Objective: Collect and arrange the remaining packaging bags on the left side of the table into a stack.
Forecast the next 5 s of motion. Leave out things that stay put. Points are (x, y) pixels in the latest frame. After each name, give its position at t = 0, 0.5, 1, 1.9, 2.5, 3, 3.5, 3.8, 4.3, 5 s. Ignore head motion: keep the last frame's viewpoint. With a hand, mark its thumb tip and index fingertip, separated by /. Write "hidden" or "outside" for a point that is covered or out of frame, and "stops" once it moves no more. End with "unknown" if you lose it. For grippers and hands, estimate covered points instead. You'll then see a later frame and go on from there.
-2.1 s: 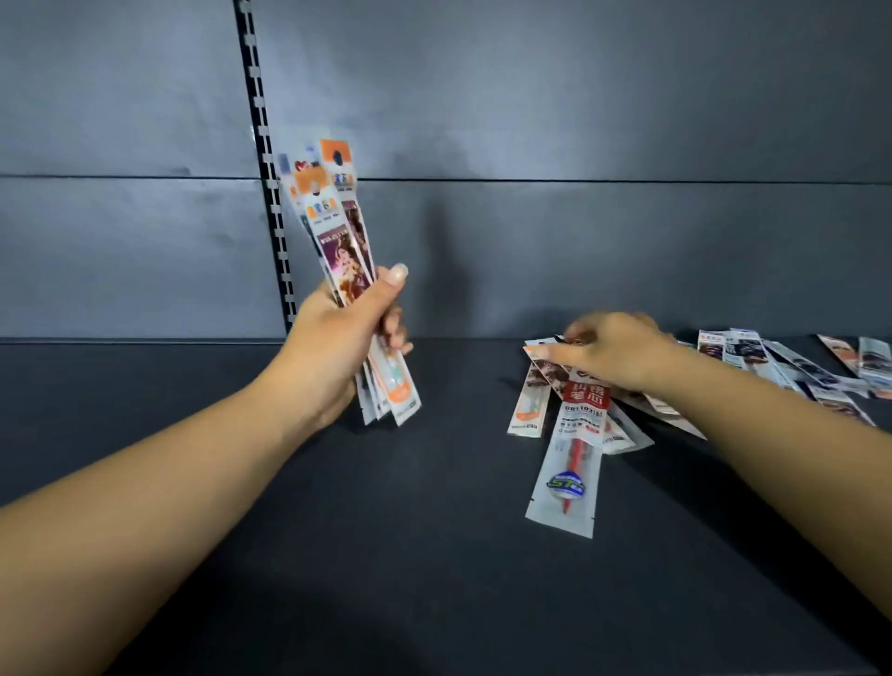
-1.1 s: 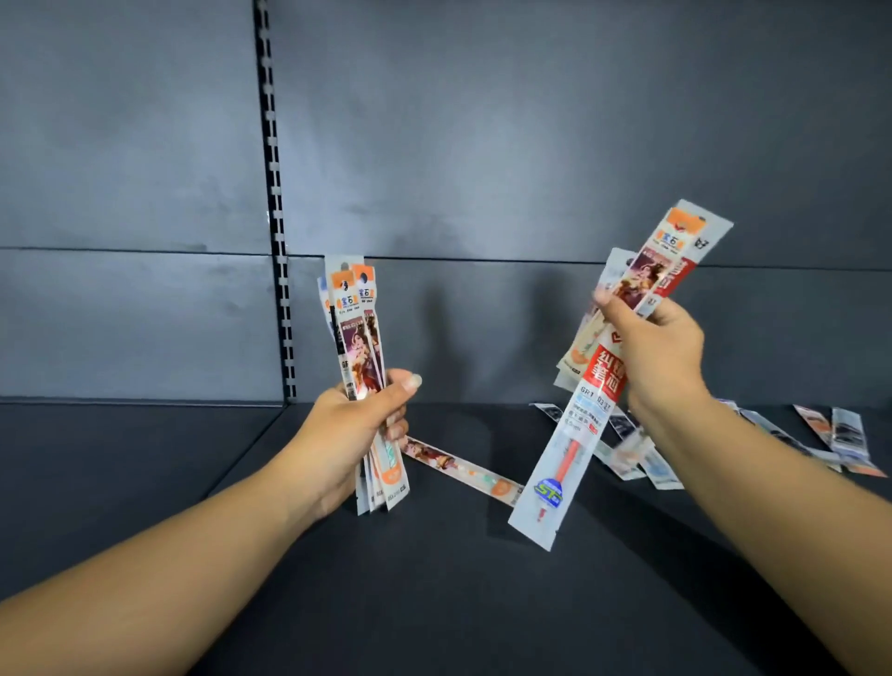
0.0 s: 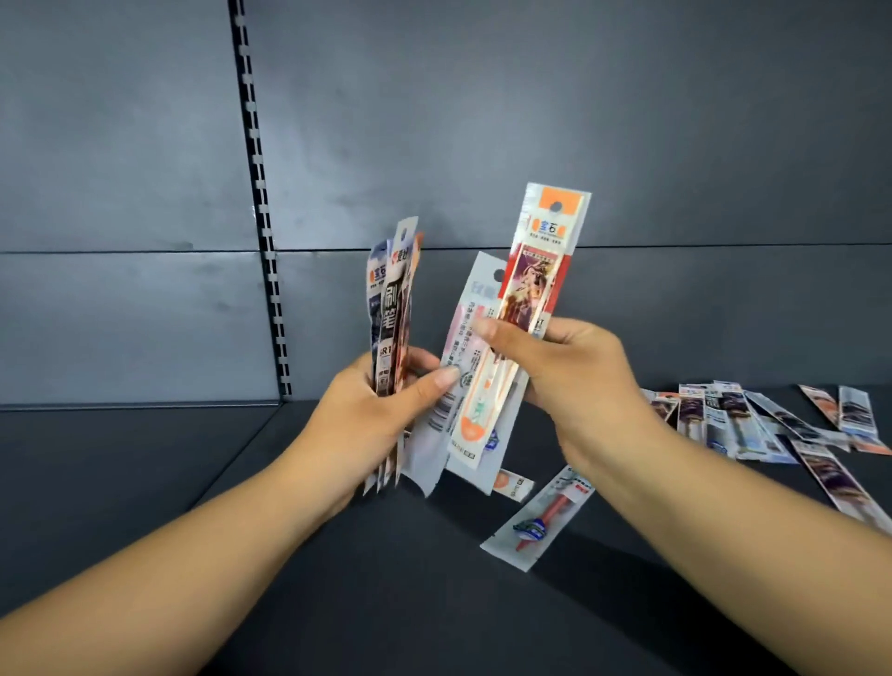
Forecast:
bundle of pen refill packets: (390, 351) (377, 358) (393, 397) (402, 432) (347, 347) (323, 377) (350, 367) (342, 361) (392, 433) (401, 442)
red-label clear refill packet: (552, 507) (552, 507) (552, 507) (552, 507) (552, 507) (552, 507) (552, 507) (552, 507) (567, 505) (531, 500)
orange cartoon refill packet: (510, 484) (510, 484) (510, 484) (510, 484) (510, 484) (466, 419) (384, 399) (356, 397) hidden hidden
bunch of orange and red refill packets: (513, 334) (493, 358) (510, 362) (452, 418) hidden hidden hidden hidden hidden hidden
left hand: (450, 368)/(442, 367) (418, 338)/(432, 348) (436, 370)/(459, 395) (466, 478)/(482, 410) (401, 397)/(409, 346) (385, 370)/(360, 377) (411, 361)/(435, 362) (409, 364)/(397, 356) (434, 434)/(461, 422) (472, 446)/(470, 442)
right hand: (474, 320)/(471, 321) (446, 345)/(440, 349) (473, 329)/(450, 322) (448, 379)/(418, 352) (456, 405)/(466, 420) (486, 417)/(504, 429) (418, 405)/(411, 422) (456, 402)/(461, 426) (566, 475)/(600, 458) (558, 485)/(559, 482)

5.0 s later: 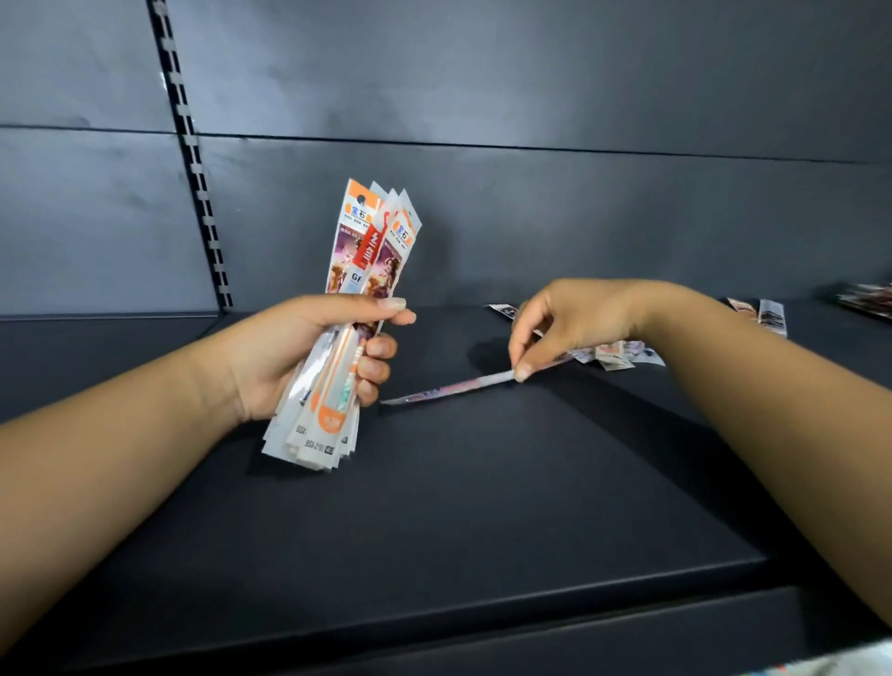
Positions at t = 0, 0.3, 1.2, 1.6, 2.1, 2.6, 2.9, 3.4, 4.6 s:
bundle of pen refill packets: (348, 323) (308, 306) (342, 284) (360, 264) (346, 270) (311, 245) (328, 246) (352, 269) (341, 262)
red-label clear refill packet: (481, 382) (455, 254) (371, 219) (379, 204) (365, 234) hidden hidden hidden hidden
blue cartoon refill packet: hidden (537, 321) (537, 321) (537, 321) (538, 332) (374, 249) (363, 263) (383, 267) hidden
pair of orange and blue refill packets: (591, 295) (591, 295) (591, 295) (591, 295) (591, 295) (591, 295) (591, 295) (590, 334) (366, 273)
left hand: (422, 322)/(422, 328) (365, 276)/(366, 297) (392, 288)/(439, 272) (432, 292)/(428, 247) (398, 290)/(406, 260) (391, 233)/(409, 240) (403, 276)/(391, 237) (414, 313)/(411, 274) (410, 297)/(402, 259)
right hand: (508, 377)/(508, 373) (500, 253)/(503, 256) (425, 258)/(413, 258) (438, 222)/(455, 223) (531, 342)/(572, 345) (386, 292)/(410, 322) (379, 325)/(400, 362) (561, 330)/(600, 339) (418, 352)/(427, 353)

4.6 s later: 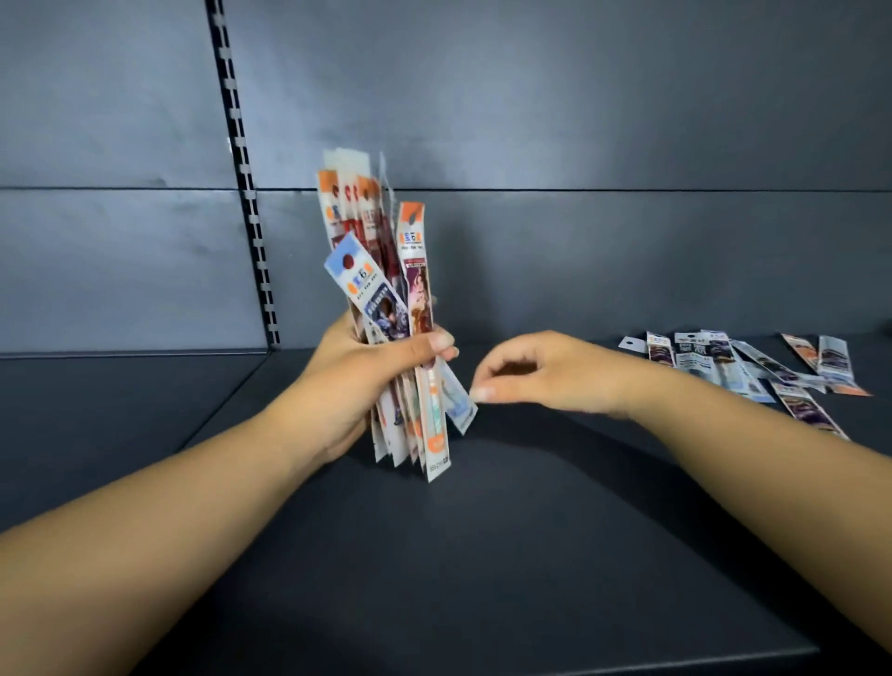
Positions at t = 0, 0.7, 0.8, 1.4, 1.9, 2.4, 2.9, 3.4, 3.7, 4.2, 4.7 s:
bundle of pen refill packets: (386, 314) (586, 279) (615, 292) (622, 311) (649, 275) (575, 281) (577, 308) (610, 302) (649, 304) (743, 281) (725, 306)
bunch of black-label refill packets: (714, 361) (742, 373) (733, 375) (755, 361) outside (801, 324) (777, 342) hidden hidden hidden hidden
purple cartoon refill packet: (661, 350) (661, 350) (661, 350) (661, 350) (665, 361) (670, 371) (664, 349) (674, 307) (717, 319) (810, 289) hidden
bunch of blue cartoon refill packets: (771, 364) (771, 364) (771, 364) (771, 364) (771, 364) hidden hidden hidden hidden (771, 371) (835, 312)
left hand: (452, 348)/(444, 309) (657, 291)/(621, 271) (678, 315)/(648, 296) (686, 354)/(668, 313) (753, 285)/(718, 273) (633, 325)/(627, 279) (625, 329)/(620, 307) (673, 317)/(687, 314) (703, 328)/(710, 307) (773, 312)/(805, 281) (766, 310)/(758, 291)
right hand: (459, 399)/(467, 399) (652, 369)/(676, 365) (649, 375)/(666, 372) (666, 353)/(702, 360) (638, 283)/(668, 337) (648, 354)/(664, 362) (660, 361)/(672, 355) (631, 341)/(641, 356) (719, 344)/(743, 384) (758, 361)/(771, 355) (805, 322)/(802, 324)

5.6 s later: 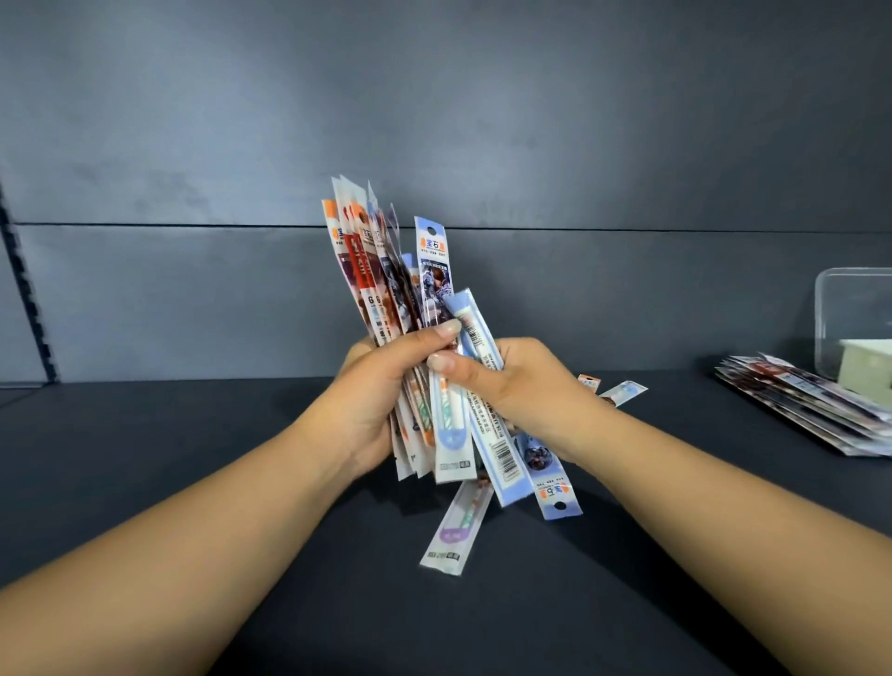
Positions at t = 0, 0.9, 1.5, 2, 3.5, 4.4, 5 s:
bundle of pen refill packets: (390, 330) (355, 327) (342, 319) (351, 325) (396, 346) (359, 326) (354, 292)
bunch of blue cartoon refill packets: (474, 383) (402, 347) (411, 336) (431, 322) (450, 325) (410, 322) (386, 315)
left hand: (461, 337)/(469, 318) (412, 332)/(418, 321) (391, 319)/(392, 303) (401, 320)/(403, 307) (450, 342)/(457, 333) (427, 303)/(428, 315) (414, 304)/(398, 282)
right hand: (416, 361)/(448, 396) (492, 299)/(485, 266) (427, 370)/(425, 363) (431, 346)/(417, 351) (437, 354)/(426, 335) (431, 325)/(433, 371) (410, 374)/(427, 406)

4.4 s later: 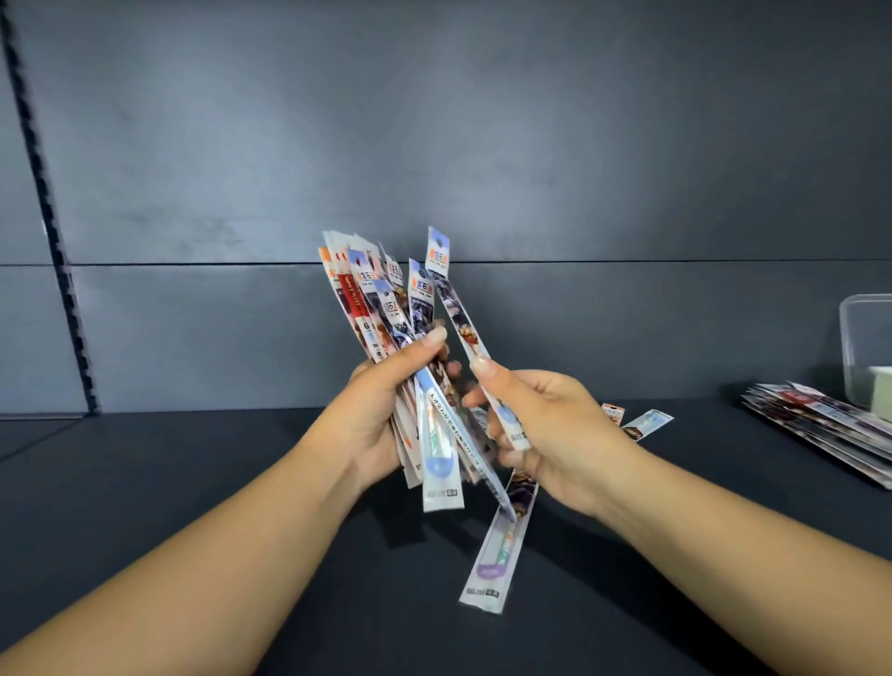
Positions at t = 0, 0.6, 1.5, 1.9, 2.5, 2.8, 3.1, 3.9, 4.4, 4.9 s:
bundle of pen refill packets: (396, 362) (390, 329) (413, 373) (416, 398) (468, 407) (465, 400) (405, 368) (388, 358) (386, 342) (394, 350)
bunch of blue cartoon refill packets: (453, 362) (426, 350) (426, 390) hidden hidden hidden hidden hidden hidden hidden
purple cartoon refill packet: (503, 534) (503, 534) (503, 523) (518, 497) (506, 420) (497, 415) (440, 375) (425, 363) (428, 347) hidden
black-label clear refill packet: (520, 450) (520, 450) (520, 450) (505, 449) (490, 292) (512, 315) (534, 352) (565, 284) (469, 331) (423, 346)
left hand: (461, 340)/(460, 350) (447, 340)/(431, 318) (469, 395)/(459, 375) (461, 404)/(448, 410) (511, 417)/(529, 423) (508, 427)/(508, 413) (449, 388)/(446, 380) (428, 371)/(448, 362) (449, 357)/(451, 336) (439, 347)/(453, 333)
right hand: (465, 361)/(468, 406) (445, 408)/(459, 439) (514, 469)/(546, 475) (513, 451)/(532, 456) (514, 333)/(514, 343) (518, 332)/(534, 318) (528, 315)/(519, 330) (636, 275)/(643, 280) (472, 360)/(495, 383) (444, 407)/(466, 419)

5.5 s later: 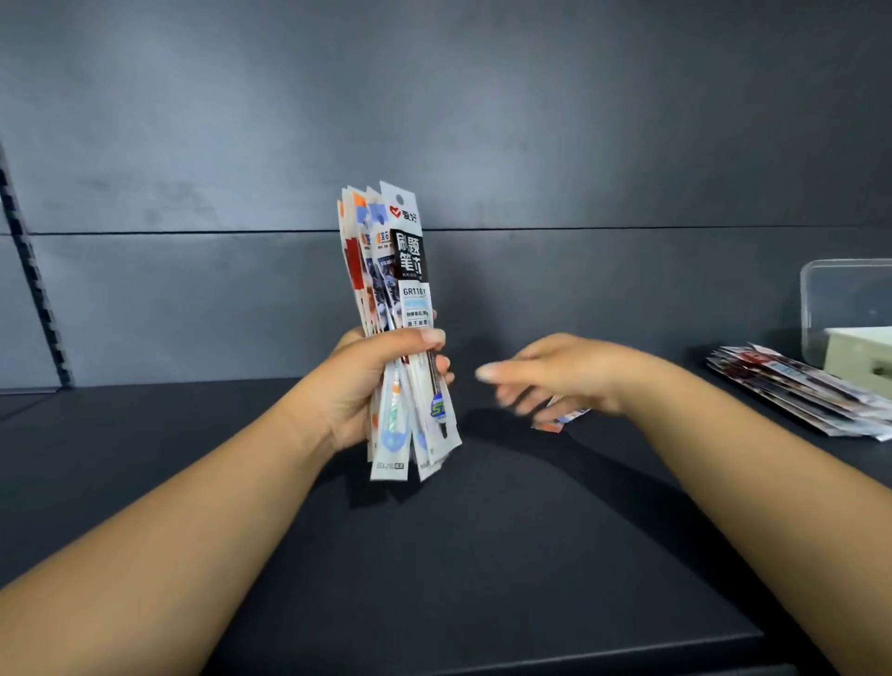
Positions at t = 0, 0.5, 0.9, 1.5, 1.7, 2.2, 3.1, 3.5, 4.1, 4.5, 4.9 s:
bundle of pen refill packets: (399, 332) (409, 352) (392, 349) (355, 311) (400, 364) (413, 384) (369, 335) (357, 349) (398, 337) (423, 352) (472, 345)
black-label clear refill packet: (421, 321) (434, 342) (413, 340) (376, 308) (419, 363) (432, 394) hidden hidden hidden hidden hidden
blue cartoon refill packet: (565, 400) (556, 401) (488, 397) (481, 385) (454, 376) (479, 449) (402, 354) hidden hidden hidden hidden
orange cartoon refill packet: (527, 425) (527, 425) (527, 425) (527, 425) (527, 425) (527, 425) (527, 425) (530, 411) (433, 337) (433, 348) (490, 362)
left hand: (444, 345)/(441, 328) (450, 369)/(455, 347) (433, 359)/(436, 339) (398, 338)/(397, 303) (435, 418)/(444, 385) (435, 438)/(463, 412) (420, 360)/(422, 321) (395, 372)/(398, 337) (437, 360)/(461, 330) (462, 386)/(470, 353) (513, 414)/(514, 366)
right hand: (474, 370)/(497, 399) (529, 401)/(548, 396) (510, 408)/(514, 398) (542, 374)/(526, 380) (526, 365)/(538, 365) (533, 427)/(541, 415) (487, 371)/(509, 377) (510, 394)/(524, 404) (447, 331)/(438, 337) (431, 332)/(412, 333) (427, 326)/(433, 307)

